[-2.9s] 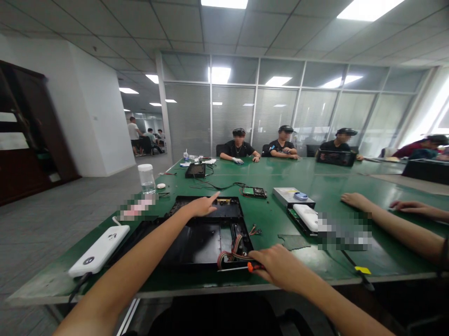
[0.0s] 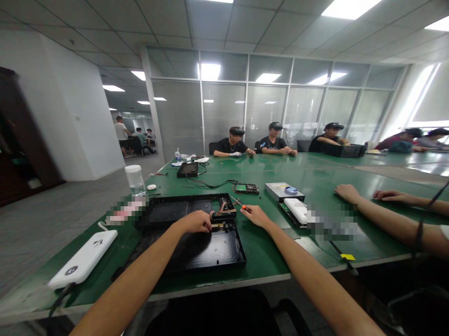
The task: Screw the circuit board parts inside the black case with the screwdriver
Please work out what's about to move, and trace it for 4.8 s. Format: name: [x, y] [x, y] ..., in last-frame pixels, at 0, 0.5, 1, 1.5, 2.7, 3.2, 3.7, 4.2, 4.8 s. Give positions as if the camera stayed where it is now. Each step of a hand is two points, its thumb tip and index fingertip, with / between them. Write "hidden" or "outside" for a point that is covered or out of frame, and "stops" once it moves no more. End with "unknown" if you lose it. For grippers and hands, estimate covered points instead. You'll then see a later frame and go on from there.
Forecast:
orange-handled screwdriver: [244, 207] [244, 207] [243, 207] [243, 208] [243, 208] [244, 197] [245, 210] stops
left hand: [209, 233]/[212, 232] [218, 230]/[217, 232] [225, 236]/[229, 233] [227, 232]/[226, 233] [231, 227]/[231, 229] [232, 228]/[232, 232] [231, 228]/[234, 222] stops
right hand: [242, 211]/[244, 215] [242, 210]/[245, 215] [242, 211]/[244, 215] [241, 212]/[244, 216] [242, 212]/[246, 216] [255, 197]/[254, 196] [251, 198]/[251, 202] stops

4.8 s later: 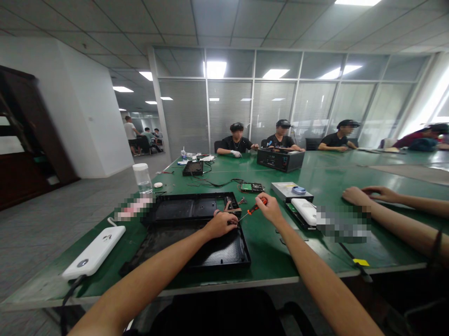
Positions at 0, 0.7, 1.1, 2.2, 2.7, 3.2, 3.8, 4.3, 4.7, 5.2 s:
orange-handled screwdriver: [250, 211] [248, 214] [244, 210] [256, 197] [268, 193] [245, 274] [238, 247] [247, 220] [252, 205] [247, 207]
black case panel with small circuit board: [195, 245] [195, 245] [195, 245] [195, 245] [195, 245] [195, 251] [197, 233] [199, 219] [200, 208] [200, 208]
black case panel with ribbon cables: [192, 209] [192, 209] [192, 209] [192, 209] [192, 209] [192, 209] [195, 205] [189, 231] [187, 248] [184, 246]
left hand: [237, 227]/[239, 224] [236, 226]/[238, 226] [236, 227]/[238, 227] [235, 227]/[238, 228] [238, 236]/[238, 235] [211, 219]/[211, 212] [209, 219]/[210, 213] [202, 258]/[203, 253] [201, 282]/[203, 275] [211, 223]/[213, 224]
right hand: [257, 200]/[258, 204] [254, 202]/[255, 206] [242, 207]/[243, 209] [266, 195]/[266, 201] [256, 197]/[260, 202] [252, 280]/[252, 274] [243, 252]/[244, 249] unknown

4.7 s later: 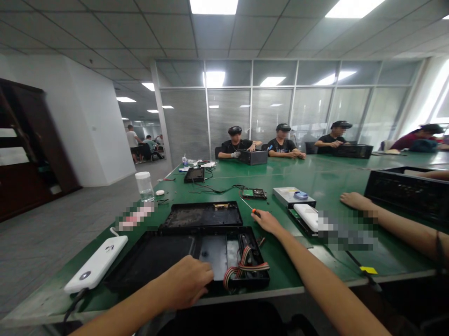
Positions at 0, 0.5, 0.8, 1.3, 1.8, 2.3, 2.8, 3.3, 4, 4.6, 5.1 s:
orange-handled screwdriver: [254, 212] [249, 215] [248, 216] [244, 217] [246, 217] [246, 216] [247, 216] [246, 216] [250, 205] [249, 217] [249, 219]
left hand: [205, 295]/[206, 287] [214, 232]/[215, 233] [213, 232]/[212, 233] [225, 229]/[225, 229] [228, 227]/[231, 227] [235, 224]/[236, 226] [234, 234]/[234, 235] stops
right hand: [253, 215]/[254, 218] [248, 218]/[249, 222] [247, 220]/[248, 223] [246, 223]/[247, 227] [247, 221]/[249, 226] [247, 221]/[250, 225] [247, 221]/[249, 225] [247, 221]/[249, 226] [254, 214]/[253, 208] [256, 205]/[257, 208] [256, 208]/[257, 210]

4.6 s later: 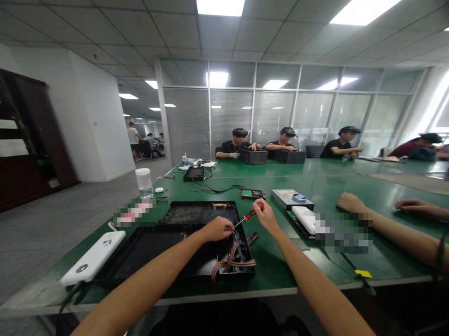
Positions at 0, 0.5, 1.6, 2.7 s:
orange-handled screwdriver: [248, 217] [247, 218] [248, 218] [236, 219]
right hand: [255, 205]/[255, 208] [255, 208]/[255, 209] [256, 208]/[258, 211] [237, 211]/[236, 210]

